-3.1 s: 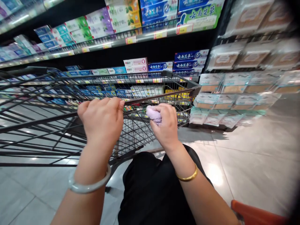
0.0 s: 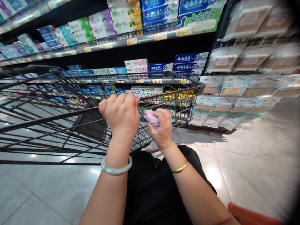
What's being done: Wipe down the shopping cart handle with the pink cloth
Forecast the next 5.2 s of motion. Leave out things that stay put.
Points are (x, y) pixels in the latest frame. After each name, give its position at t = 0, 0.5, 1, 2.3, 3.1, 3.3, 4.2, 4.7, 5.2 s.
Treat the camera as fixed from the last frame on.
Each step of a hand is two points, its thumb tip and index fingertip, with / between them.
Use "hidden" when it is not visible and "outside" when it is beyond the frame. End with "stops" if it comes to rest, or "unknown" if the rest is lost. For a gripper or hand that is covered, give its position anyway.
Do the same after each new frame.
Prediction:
pink cloth: (152, 119) (157, 119) (162, 119) (158, 125) (160, 126) (156, 129) (153, 132) (145, 134) (143, 129)
left hand: (137, 99)/(135, 106) (139, 97)/(137, 103) (139, 98)/(139, 101) (138, 98)/(140, 99) (138, 98)/(138, 101) (139, 98)/(138, 101) (138, 99)/(138, 101) (136, 100)/(138, 102) (97, 107)/(100, 114)
right hand: (151, 121)/(152, 115) (154, 123)/(155, 117) (157, 123)/(158, 117) (156, 129)/(154, 123) (160, 128)/(157, 123) (157, 132)/(154, 127) (155, 133)/(151, 132) (149, 134)/(146, 132) (144, 130)/(140, 126)

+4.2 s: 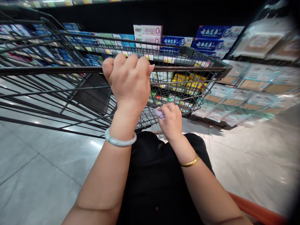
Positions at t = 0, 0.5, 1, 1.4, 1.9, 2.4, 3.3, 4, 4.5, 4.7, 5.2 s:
pink cloth: (159, 113) (150, 114) (151, 107) (131, 88) (146, 79) (132, 79) (126, 90) (147, 87) (132, 95) (143, 91) (144, 91)
left hand: (154, 65)/(151, 71) (150, 67)/(150, 73) (100, 66)/(103, 80) (108, 67)/(107, 80) (114, 68)/(111, 79) (115, 68)/(112, 80) stops
right hand: (160, 115)/(156, 113) (155, 114)/(151, 112) (151, 109)/(147, 103) (135, 88)/(128, 78) (139, 82)/(138, 68) (129, 85)/(126, 73) (130, 93)/(127, 83) (142, 93)/(143, 82) (134, 100)/(131, 91) (139, 98)/(137, 88) (140, 98)/(139, 89)

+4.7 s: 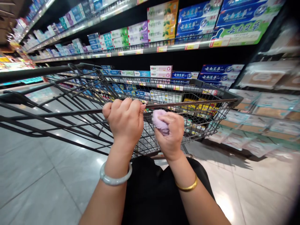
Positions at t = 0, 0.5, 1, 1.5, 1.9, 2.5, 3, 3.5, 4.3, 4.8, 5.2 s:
pink cloth: (160, 121) (162, 121) (154, 125) (149, 133) (151, 133) (150, 134) (159, 129) (161, 130) (158, 131) (148, 138) (142, 142)
left hand: (144, 105)/(139, 111) (144, 105)/(139, 110) (144, 105)/(139, 110) (145, 105)/(142, 110) (147, 103)/(143, 105) (147, 102)/(143, 105) (147, 103)/(143, 106) (145, 104)/(141, 105) (146, 104)/(145, 106) stops
right hand: (156, 126)/(157, 120) (157, 125)/(158, 120) (152, 129)/(151, 124) (148, 133)/(145, 129) (150, 134)/(147, 130) (150, 136)/(147, 132) (156, 134)/(154, 130) (159, 134)/(158, 129) (156, 136)/(154, 131) (150, 140)/(147, 136) (145, 144)/(141, 139)

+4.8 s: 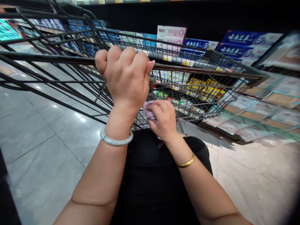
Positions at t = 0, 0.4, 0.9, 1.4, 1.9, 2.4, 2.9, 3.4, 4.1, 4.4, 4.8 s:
pink cloth: (149, 111) (142, 115) (145, 118) (153, 119) (157, 117) (159, 119) (165, 117) (165, 116) (157, 119) (147, 122) (143, 115)
left hand: (154, 62)/(149, 69) (153, 62)/(149, 69) (154, 62)/(150, 68) (152, 63)/(148, 68) (153, 64)/(147, 70) (153, 64)/(146, 70) (154, 63)/(147, 70) (154, 62)/(148, 71) (154, 62)/(145, 71) (154, 61)/(146, 71) (101, 39)/(106, 46)
right hand: (151, 114)/(148, 108) (146, 118)/(141, 112) (146, 121)/(142, 116) (154, 122)/(150, 119) (159, 122)/(153, 118) (163, 121)/(158, 118) (166, 121)/(162, 116) (167, 120)/(164, 114) (159, 124)/(155, 118) (149, 127)/(147, 122) (146, 122)/(140, 117)

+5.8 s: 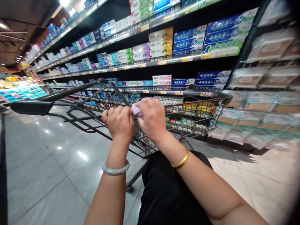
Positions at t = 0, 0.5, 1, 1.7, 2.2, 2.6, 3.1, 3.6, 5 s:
pink cloth: (137, 109) (139, 108) (131, 121) (146, 120) (149, 126) (141, 134) (140, 132) (149, 129) (148, 137)
left hand: (131, 112)/(131, 116) (120, 111)/(120, 115) (122, 113)/(122, 118) (123, 113)/(123, 116) stops
right hand: (140, 112)/(137, 107) (140, 110)/(137, 105) (131, 125)/(126, 121) (148, 124)/(143, 120) (154, 127)/(150, 123) (143, 136)/(138, 133) (143, 134)/(138, 132) (152, 133)/(148, 130) (147, 141)/(144, 139)

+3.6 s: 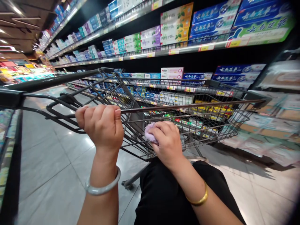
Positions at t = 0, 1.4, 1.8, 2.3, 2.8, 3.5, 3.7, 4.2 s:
pink cloth: (150, 133) (148, 140) (144, 141) (137, 140) (136, 128) (147, 146) (150, 145) (158, 146)
right hand: (154, 137)/(150, 133) (148, 145)/(143, 142) (141, 148)/(137, 146) (133, 147)/(131, 146) (127, 142)/(126, 142) (143, 154)/(141, 153) (148, 154)/(147, 153) (155, 156)/(154, 154)

